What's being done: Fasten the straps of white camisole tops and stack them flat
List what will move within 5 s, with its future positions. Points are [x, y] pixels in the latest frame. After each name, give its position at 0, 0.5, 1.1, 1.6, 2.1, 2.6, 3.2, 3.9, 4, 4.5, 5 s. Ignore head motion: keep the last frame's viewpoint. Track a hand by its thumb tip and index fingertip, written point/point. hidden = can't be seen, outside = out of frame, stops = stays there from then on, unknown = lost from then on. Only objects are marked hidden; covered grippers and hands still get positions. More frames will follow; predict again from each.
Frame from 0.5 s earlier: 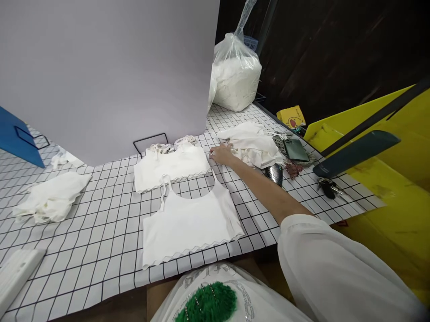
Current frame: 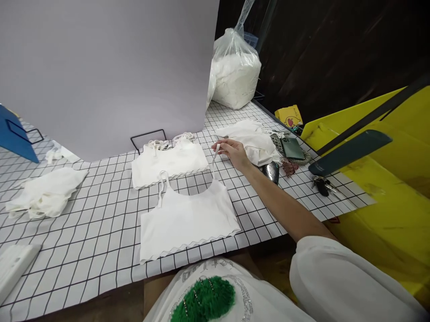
white camisole top: [188, 218] [196, 218] [197, 224] [194, 223] [198, 225] [199, 222] [195, 224] [193, 225] [193, 225] [193, 224] [198, 218]
right hand: [219, 143]/[217, 145] [216, 174]/[213, 174] [218, 196]/[221, 197] [218, 229]/[220, 230] [216, 181]/[215, 185] [212, 190]/[208, 189] [203, 192]/[204, 195] [197, 200]/[198, 204] [196, 200]/[198, 204] [198, 200]/[201, 208] [195, 164]/[209, 169]

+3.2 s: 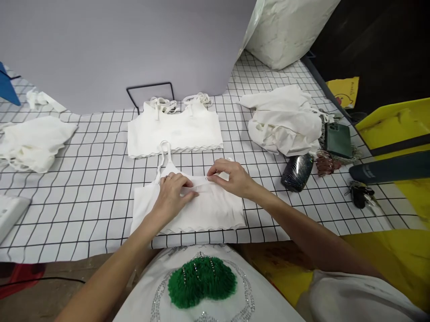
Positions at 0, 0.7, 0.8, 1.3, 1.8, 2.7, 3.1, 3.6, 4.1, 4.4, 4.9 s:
white camisole top: [193, 208] [191, 210] [191, 210] [191, 210] [198, 206] [203, 201] [202, 196] [195, 205] stops
white camisole top: [285, 125] [285, 125] [285, 125] [285, 125] [285, 125] [285, 125] [285, 125] [285, 125] [292, 121] [327, 103] [283, 86]
left hand: [195, 191]/[191, 190] [199, 188]/[196, 194] [199, 188]/[196, 194] [201, 187]/[198, 194] [201, 189]/[200, 190] [166, 207]/[168, 186] [165, 223]/[170, 209] [167, 227]/[175, 205] [147, 206]/[152, 185] [165, 180]/[167, 159] [353, 3]/[319, 18]
right hand: [209, 176]/[210, 180] [200, 183]/[201, 188] [199, 184]/[201, 188] [202, 185]/[203, 193] [205, 140]/[222, 148] [234, 177]/[230, 174] [247, 218]/[241, 207] [249, 212]/[241, 196] [321, 97]/[310, 101] unknown

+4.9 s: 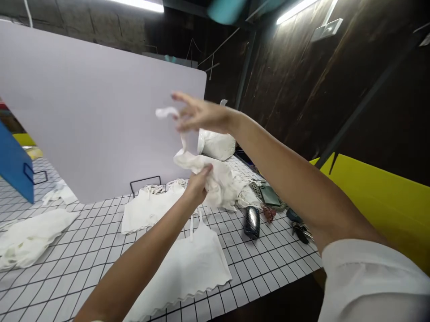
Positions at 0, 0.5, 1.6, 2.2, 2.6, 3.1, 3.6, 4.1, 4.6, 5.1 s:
white camisole top: [212, 177] [173, 201] [157, 211] [162, 201] [180, 215] [172, 212] [162, 199] [181, 203] [190, 177] [177, 169]
left hand: [213, 163]/[210, 163] [162, 177]/[175, 175] [147, 190]/[156, 192] [148, 193]/[154, 209] [170, 202]/[175, 188] [157, 183]/[162, 191] [151, 186]/[149, 176] [160, 169]/[170, 175] [151, 191]/[148, 188] [126, 154]/[123, 161]
right hand: [175, 124]/[170, 103] [176, 214]/[181, 215] [161, 232]/[163, 227] [165, 184]/[169, 188] [161, 190]/[162, 183] [186, 176]/[191, 177] [173, 182]/[173, 186] [157, 180]/[164, 182] unknown

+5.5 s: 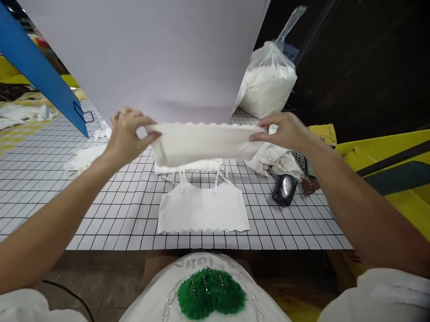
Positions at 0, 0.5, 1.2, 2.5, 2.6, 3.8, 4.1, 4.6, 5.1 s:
white camisole top: [205, 144] [203, 191] [204, 206] [202, 211] [202, 212] [195, 206] [196, 207] [195, 207] [199, 212]
left hand: [161, 131]/[155, 128] [160, 200]/[168, 201] [178, 228]/[184, 209] [168, 168]/[170, 166] [167, 170]/[171, 170] [177, 159]/[177, 149] [176, 160]/[177, 158] [180, 163]/[179, 166] [185, 199]/[182, 195]
right hand: [247, 138]/[253, 132] [247, 196]/[244, 198] [230, 242]/[228, 207] [178, 167]/[176, 166] [182, 165]/[180, 167] [179, 141]/[175, 147] [179, 143]/[176, 145] [180, 161]/[172, 156] [188, 182]/[188, 185]

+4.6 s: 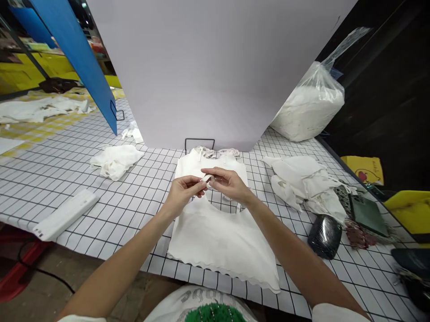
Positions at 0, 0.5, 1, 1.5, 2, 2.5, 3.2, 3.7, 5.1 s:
left hand: [209, 182]/[206, 184] [202, 219]/[199, 214] [204, 219]/[202, 220] [205, 218]/[205, 222] stops
right hand: [208, 179]/[200, 172] [210, 202]/[209, 205] [209, 212]/[209, 216] [207, 214]/[207, 218] stops

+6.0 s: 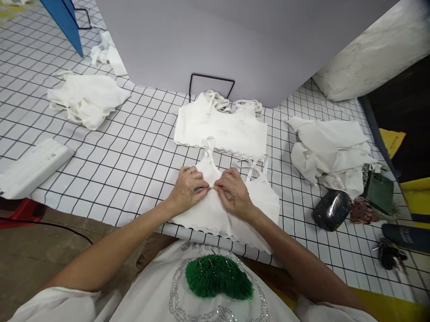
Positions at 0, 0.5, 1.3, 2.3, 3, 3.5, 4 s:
white camisole top: [220, 216] [220, 216] [226, 209] [235, 211] [245, 215] [253, 219] [239, 214]
left hand: [208, 184]/[208, 191] [209, 183]/[207, 189] [203, 185]/[201, 181] [263, 166]/[252, 172] [304, 173]/[289, 173] [292, 155]/[279, 158] [283, 175]/[272, 179]
right hand: [217, 186]/[214, 190] [217, 184]/[213, 190] [206, 133]/[212, 142] [257, 161]/[257, 167] [342, 136]/[323, 138] [366, 139]/[355, 131] [329, 146]/[335, 123]

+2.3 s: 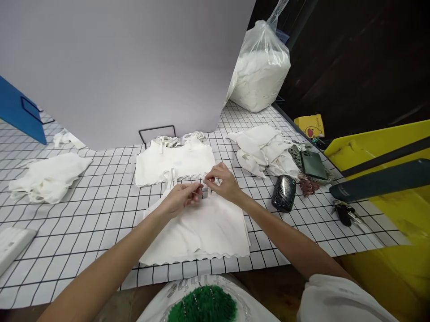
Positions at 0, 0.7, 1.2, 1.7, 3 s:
left hand: [203, 182]/[204, 188] [233, 176]/[227, 179] [217, 168]/[215, 171] [228, 182]/[223, 188] [215, 181]/[219, 185]
right hand: [204, 179]/[206, 183] [234, 146]/[232, 149] [239, 146]/[234, 143] [239, 152]/[234, 137] [250, 166]/[258, 171]

